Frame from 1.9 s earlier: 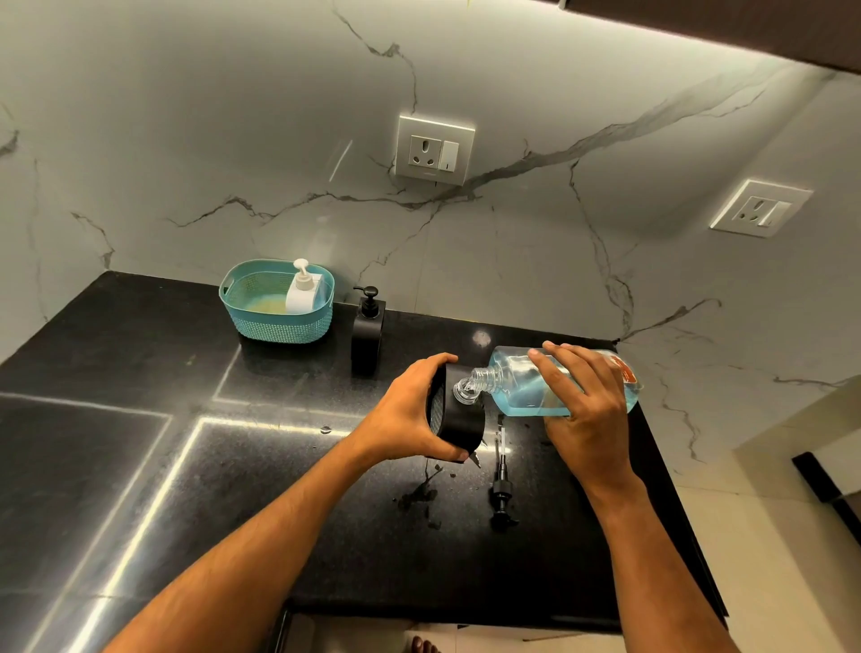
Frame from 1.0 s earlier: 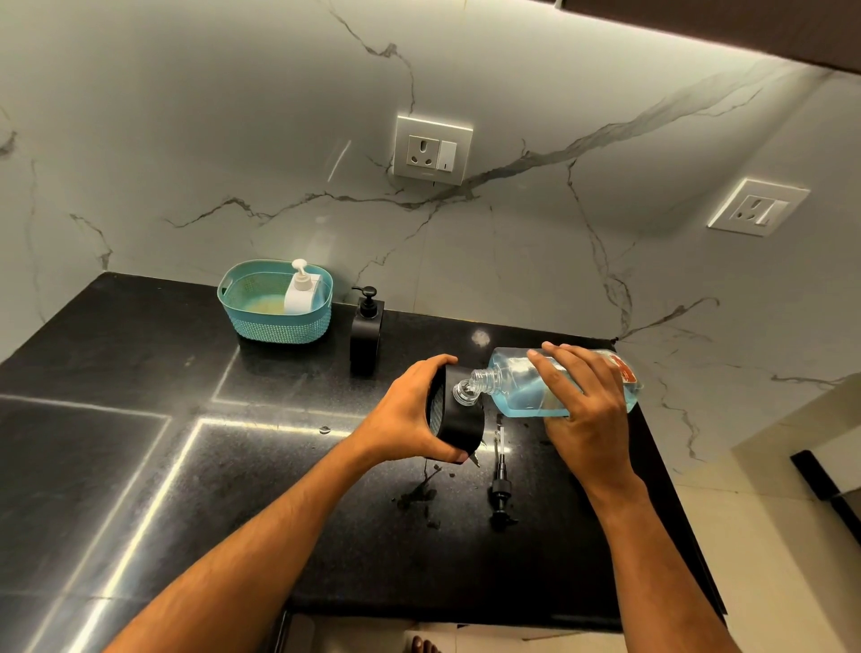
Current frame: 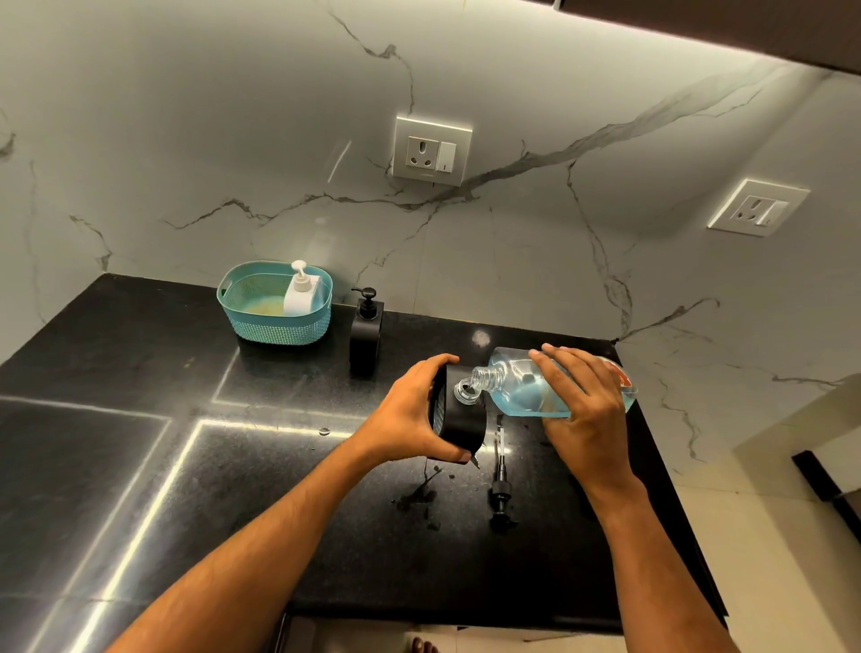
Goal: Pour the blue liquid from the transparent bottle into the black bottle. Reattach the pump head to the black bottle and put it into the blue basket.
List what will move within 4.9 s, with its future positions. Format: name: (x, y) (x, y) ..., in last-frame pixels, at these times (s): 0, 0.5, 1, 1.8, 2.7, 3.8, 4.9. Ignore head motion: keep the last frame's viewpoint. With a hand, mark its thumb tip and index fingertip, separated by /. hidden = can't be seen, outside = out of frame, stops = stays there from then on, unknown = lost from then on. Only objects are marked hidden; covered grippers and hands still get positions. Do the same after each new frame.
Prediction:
transparent bottle of blue liquid: (549, 384) (525, 384) (532, 387) (548, 328) (532, 336) stops
black dispenser bottle: (459, 408) (456, 403) (449, 410) (441, 411) (436, 404) (442, 422) (433, 447)
black pump head with short tube: (500, 487) (500, 487) (500, 487) (500, 487) (500, 487) (500, 487) (501, 429)
left hand: (471, 456)/(458, 361) (469, 447)/(456, 356) (464, 454)/(450, 364) (455, 449)/(441, 369) (448, 443)/(434, 369) (454, 461)/(440, 384) (447, 490)/(432, 409)
right hand: (538, 405)/(543, 352) (520, 410)/(541, 356) (511, 404)/(541, 352) (540, 338)/(562, 303) (528, 347)/(544, 312) (533, 383)/(553, 354) (497, 443)/(507, 428)

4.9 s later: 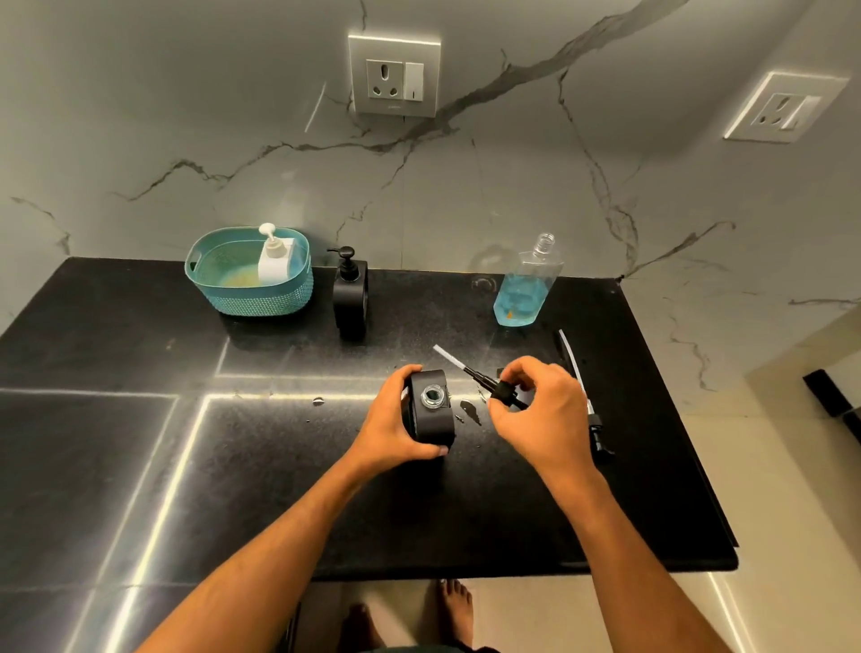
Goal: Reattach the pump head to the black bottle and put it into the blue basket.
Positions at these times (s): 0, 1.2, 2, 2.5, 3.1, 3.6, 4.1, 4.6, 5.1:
black pump head with short tube: (498, 388) (426, 384) (425, 391) (435, 388) stops
right hand: (493, 403)/(503, 387) (432, 399)/(428, 392) (391, 407)/(417, 348) (446, 419)/(419, 354) (421, 411)/(446, 389) (422, 411)/(433, 352) (420, 413)/(436, 376) (419, 411)/(416, 374) (418, 409)/(422, 377)

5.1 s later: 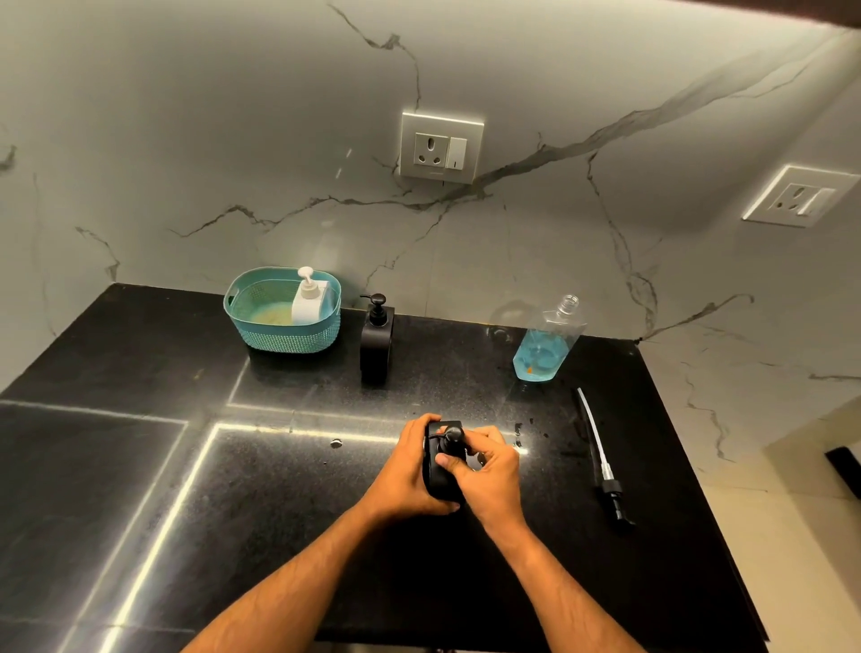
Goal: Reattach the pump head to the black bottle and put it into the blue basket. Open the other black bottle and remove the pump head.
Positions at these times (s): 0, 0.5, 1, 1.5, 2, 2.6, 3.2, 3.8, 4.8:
black dispenser bottle: (444, 466) (389, 416) (283, 316) (245, 268) (266, 279) (283, 294) (283, 301) (277, 293) (279, 304)
black pump head with short tube: (452, 438) (394, 389) (289, 285) (248, 235) (265, 252) (283, 271) stops
left hand: (458, 502)/(444, 421) (404, 449)/(377, 368) (300, 358)/(280, 280) (248, 307)/(251, 234) (273, 316)/(271, 252) (278, 326)/(287, 274) (276, 330)/(287, 282) (281, 320)/(259, 261) (379, 370)/(358, 309)
right hand: (438, 460)/(445, 428) (378, 445)/(399, 370) (273, 344)/(293, 272) (251, 302)/(255, 236) (264, 303)/(273, 251) (277, 316)/(289, 272) (280, 319)/(287, 273) (279, 309)/(293, 247) (379, 356)/(403, 302)

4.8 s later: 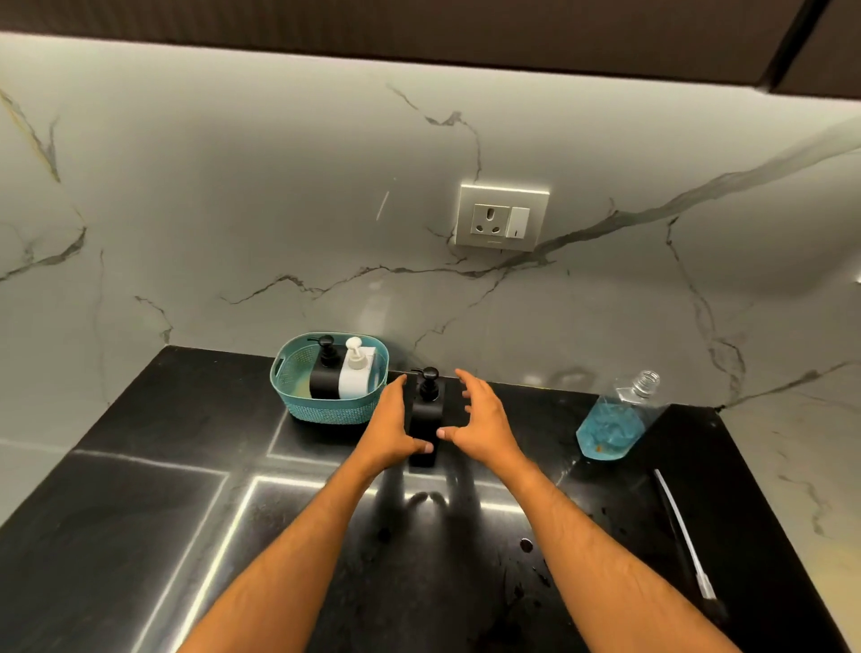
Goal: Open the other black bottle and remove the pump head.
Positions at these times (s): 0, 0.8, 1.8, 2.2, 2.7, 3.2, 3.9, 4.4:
black dispenser bottle: (426, 412) (440, 411) (541, 523) (565, 547) (565, 558) (566, 557) (566, 549) (553, 544)
black pump head with short tube: (428, 380) (439, 383) (556, 485) (590, 501) (584, 505) (586, 505) (590, 498) (579, 511)
left hand: (432, 454)/(408, 383) (440, 450)/(431, 384) (567, 571)/(515, 462) (597, 594)/(543, 476) (587, 594)/(549, 486) (585, 594)/(547, 480) (585, 589)/(544, 475) (576, 589)/(534, 476)
right hand: (432, 440)/(457, 375) (442, 443)/(449, 381) (514, 508)/(551, 477) (545, 509)/(572, 488) (552, 529)/(562, 489) (556, 534)/(562, 494) (550, 502)/(581, 479) (559, 531)/(563, 432)

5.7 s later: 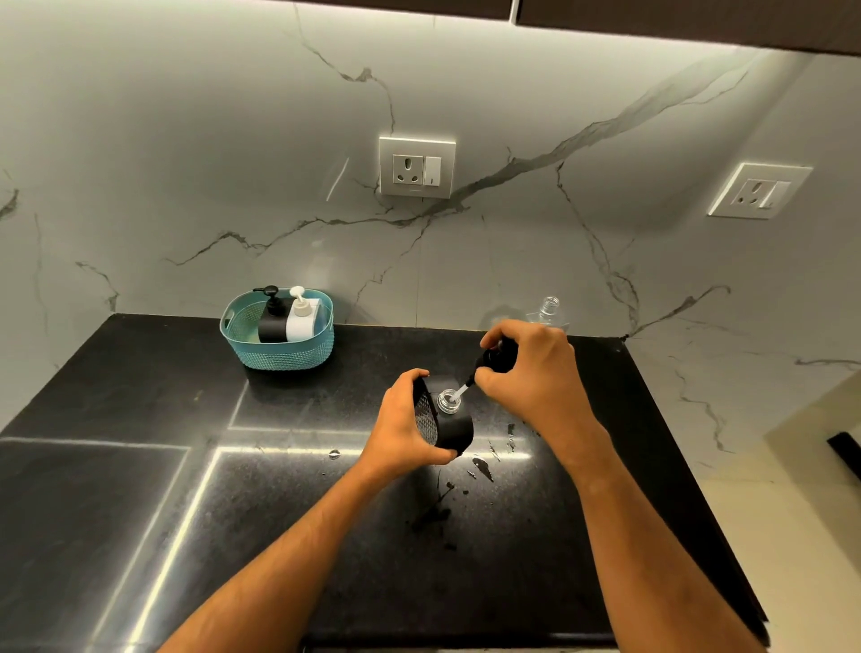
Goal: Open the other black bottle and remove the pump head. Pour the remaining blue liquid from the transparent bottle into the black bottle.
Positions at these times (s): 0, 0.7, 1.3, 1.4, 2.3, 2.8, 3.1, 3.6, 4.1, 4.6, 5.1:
black dispenser bottle: (444, 417) (429, 420) (426, 443) (426, 443) (426, 443) (425, 442) (425, 443) (426, 442) (426, 443) (425, 442) (424, 431)
black pump head with short tube: (495, 358) (512, 376) (525, 473) (525, 474) (526, 472) (527, 471) (528, 470) (527, 470) (529, 483) stops
left hand: (460, 455)/(430, 374) (443, 459)/(416, 384) (429, 484)/(417, 408) (426, 483)/(415, 406) (435, 484)/(414, 401) (436, 482)/(415, 401) (437, 481)/(415, 400) (437, 481)/(416, 400) (438, 484)/(415, 399) (434, 483)/(421, 398) (432, 468)/(417, 391)
right hand: (477, 367)/(484, 342) (507, 384)/(507, 371) (518, 487)/(527, 475) (516, 488)/(526, 475) (507, 480)/(529, 468) (507, 480)/(532, 463) (507, 480)/(533, 464) (507, 479)/(533, 463) (510, 428)/(545, 403) (515, 361)/(569, 338) (526, 363)/(556, 332)

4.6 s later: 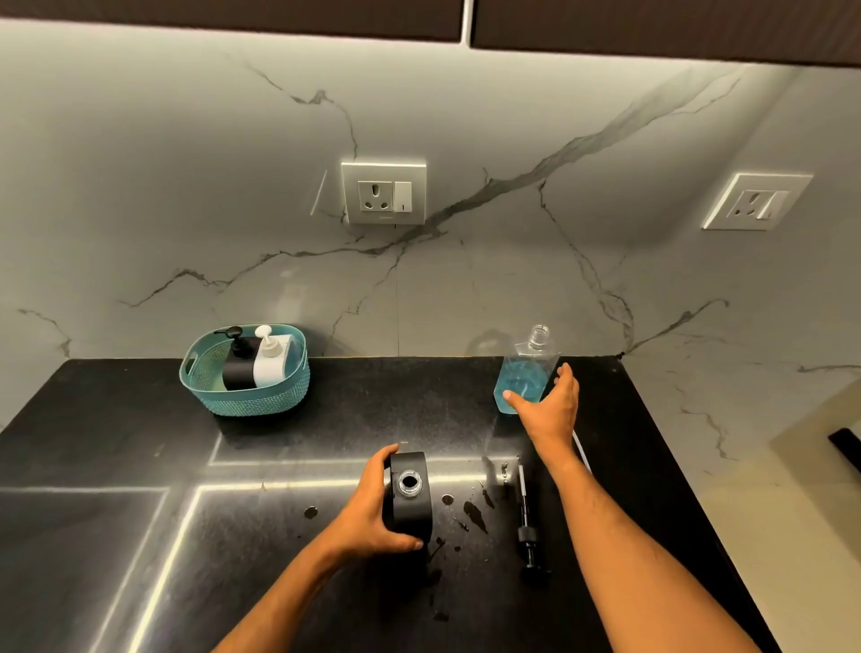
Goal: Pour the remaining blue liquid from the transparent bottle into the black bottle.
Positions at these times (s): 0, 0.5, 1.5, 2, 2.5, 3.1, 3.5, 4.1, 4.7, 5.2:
transparent bottle of blue liquid: (526, 373) (526, 373) (524, 389) (531, 393) (506, 439) (528, 468) (534, 473) stops
black dispenser bottle: (409, 498) (408, 483) (405, 471) (417, 460) (426, 474) (437, 495) stops
left hand: (421, 545)/(403, 446) (418, 527)/(399, 437) (423, 513)/(395, 427) (438, 502)/(401, 412) (449, 524)/(416, 419) (455, 546)/(427, 432) (455, 547)/(428, 437) stops
right hand: (505, 395)/(562, 367) (517, 395)/(548, 360) (500, 395)/(535, 371) (508, 400)/(541, 366) (504, 440)/(526, 388) (515, 465)/(516, 414) stops

